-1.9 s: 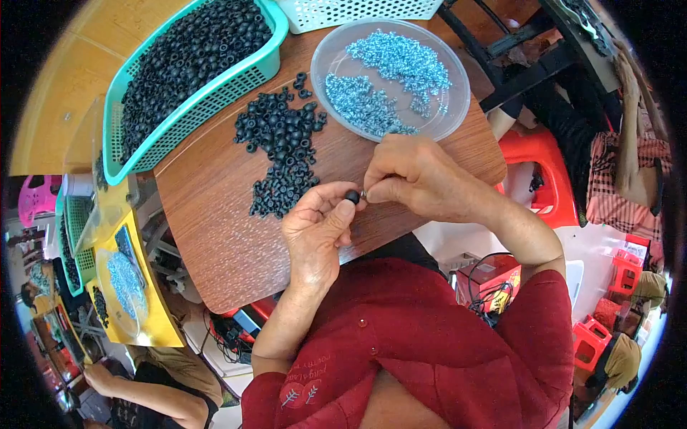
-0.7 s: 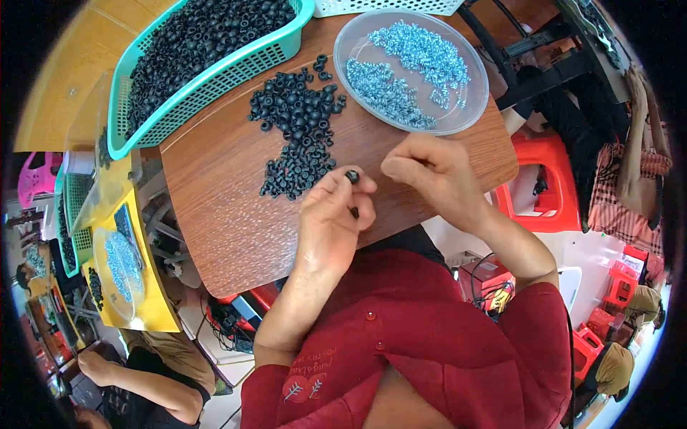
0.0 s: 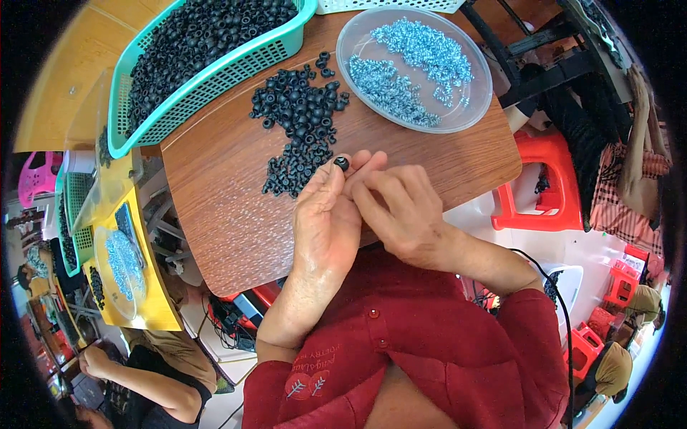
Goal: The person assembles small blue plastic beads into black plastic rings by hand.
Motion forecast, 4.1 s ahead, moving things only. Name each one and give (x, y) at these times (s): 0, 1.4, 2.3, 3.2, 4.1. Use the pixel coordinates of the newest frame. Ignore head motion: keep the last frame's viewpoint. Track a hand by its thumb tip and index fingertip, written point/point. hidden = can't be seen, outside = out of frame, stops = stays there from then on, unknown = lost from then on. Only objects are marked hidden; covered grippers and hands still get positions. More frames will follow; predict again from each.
round black plastic shell: (341, 163) (365, 175) (368, 177) (382, 187) (391, 188)
small silvery blue spring: (342, 162) (367, 175) hidden hidden hidden
left hand: (333, 167)/(347, 162) (361, 181)/(361, 163) (364, 183)/(364, 169) (377, 191)/(379, 179) (382, 184)/(386, 182)
right hand: (374, 214)/(368, 191) (394, 178)/(389, 168) (386, 183)/(387, 168) (395, 191)/(393, 176) (405, 200)/(400, 175)

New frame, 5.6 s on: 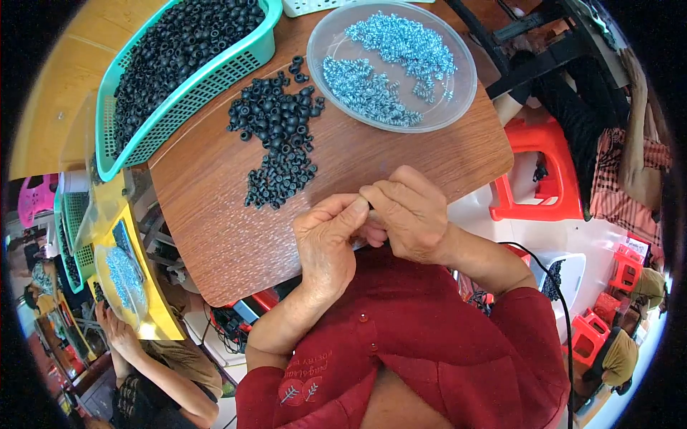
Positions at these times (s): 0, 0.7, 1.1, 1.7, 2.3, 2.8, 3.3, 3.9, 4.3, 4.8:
round black plastic shell: (369, 205) outside hidden hidden hidden hidden hidden hidden hidden hidden
round black plastic shell: hidden hidden hidden (282, 166) (323, 186) (325, 185) (344, 198) (377, 203) stops
left hand: (357, 203)/(369, 206) (236, 199)/(225, 183) (276, 162)/(263, 149) (278, 173)/(282, 159) (312, 188)/(315, 167) (313, 190)/(323, 175) (338, 201)/(343, 185) (373, 208)/(374, 198) stops
right hand: (374, 216)/(367, 190) outside outside (373, 114)/(365, 96) (347, 190)/(332, 181) (351, 192)/(347, 182) (371, 208)/(356, 194) (405, 89)/(399, 84) (407, 88)/(406, 82) (412, 85)/(408, 83)

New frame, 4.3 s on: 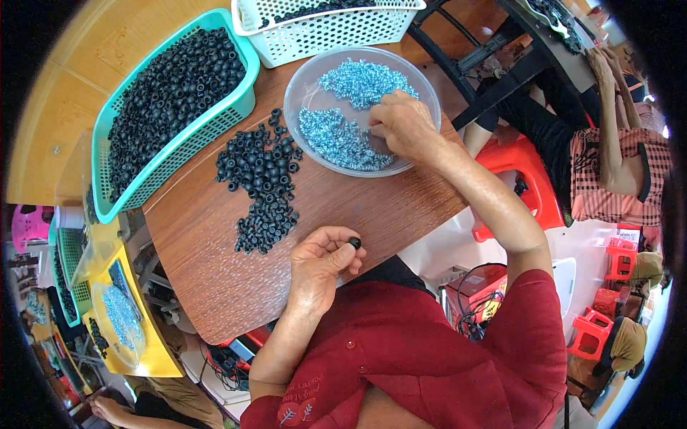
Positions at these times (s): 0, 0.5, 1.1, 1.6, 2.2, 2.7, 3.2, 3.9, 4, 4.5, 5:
left hand: (350, 247)/(351, 238) (350, 247)/(352, 238) (348, 247)/(352, 238) (348, 249)/(351, 240) (346, 248)/(350, 240) (346, 245)/(351, 238) (347, 248)/(351, 240) (336, 239)/(344, 232) (337, 239)/(345, 232) stops
right hand: (377, 131)/(376, 125) (382, 128)/(378, 127) (386, 118)/(389, 119) (387, 118)/(376, 117) (375, 123)/(370, 122) (370, 128)/(364, 123) (374, 121)/(376, 121) (392, 133)/(392, 126) (393, 130)/(389, 125) (376, 115)/(375, 113) (372, 121)/(381, 120)

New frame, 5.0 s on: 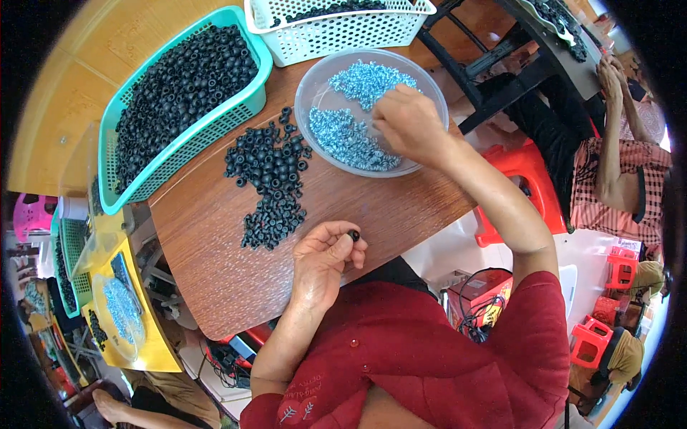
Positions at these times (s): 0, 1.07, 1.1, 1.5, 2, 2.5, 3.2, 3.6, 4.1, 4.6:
round black plastic shell: (353, 235) (335, 252) (335, 253) (309, 268) (299, 262) (308, 251) (314, 245) (319, 243) (331, 243) (351, 256)
small silvery blue spring: hidden hidden hidden (311, 267) (300, 261) (308, 249) (315, 244) hidden hidden hidden
small black plastic ring insert: hidden hidden hidden hidden (304, 217) (313, 252) (322, 248) (325, 244) (337, 240) hidden
left hand: (347, 239)/(352, 231) (334, 259)/(335, 245) (334, 260)/(335, 246) (306, 274)/(311, 262) (293, 266)/(298, 258) (301, 255)/(304, 241) (307, 250)/(312, 239) (312, 250)/(316, 236) (329, 248)/(327, 236) (348, 265)/(345, 249)
right hand: (380, 123)/(388, 122) (345, 251)/(356, 253) (345, 251)/(358, 254) (317, 228)/(321, 223) (313, 220)/(309, 215) (324, 255)/(317, 247) (335, 252)/(327, 242) (335, 247)/(330, 239) (345, 246)/(342, 237) (364, 259)/(363, 251)

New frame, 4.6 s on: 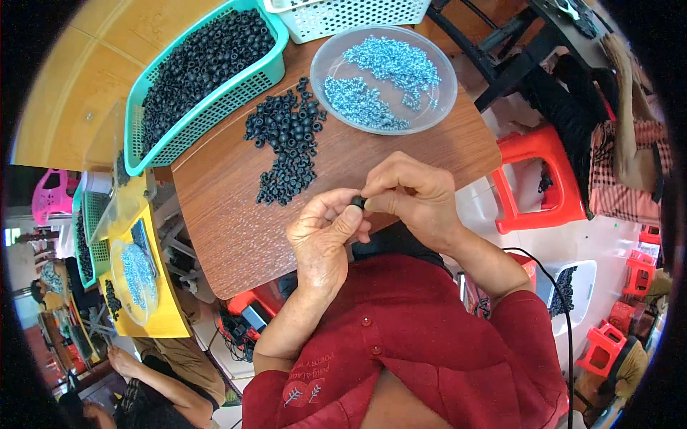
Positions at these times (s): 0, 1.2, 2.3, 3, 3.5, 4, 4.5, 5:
round black plastic shell: (357, 202) (373, 248) (365, 249) (348, 217) (336, 203) stops
left hand: (354, 210)/(352, 196) (366, 248)/(369, 244) (354, 253)/(369, 251) (338, 215)/(347, 213) (328, 201)/(333, 196) (320, 200)/(341, 205) (326, 199)/(345, 205) (323, 200)/(344, 200)
right hand: (370, 205)/(369, 195) (388, 258)/(383, 239) (367, 265)/(372, 248) (350, 231)/(347, 207) (338, 214)/(330, 182) (342, 217)/(342, 194) (350, 217)/(345, 195) (350, 213)/(339, 187)

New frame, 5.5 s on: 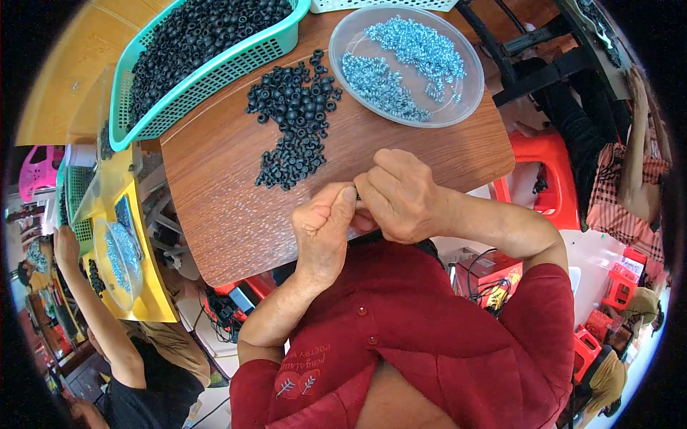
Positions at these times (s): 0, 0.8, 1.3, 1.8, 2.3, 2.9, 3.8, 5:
round black plastic shell: (356, 194) outside hidden hidden hidden hidden hidden hidden
round black plastic shell: hidden hidden hidden hidden hidden (325, 162) (358, 180) (375, 187)
left hand: (348, 191)/(365, 196) (288, 184)/(293, 171) (245, 178)/(236, 161) (257, 185)/(248, 170) (274, 185)/(265, 168) (313, 172)/(308, 155) (352, 183)/(356, 174) (370, 189)/(371, 182)
right hand: (374, 213)/(365, 190) outside (362, 25)/(345, 20) (332, 127)/(315, 124) (328, 136)/(322, 131) (335, 166)/(328, 153) (387, 167)/(391, 158) (421, 88)/(418, 85)

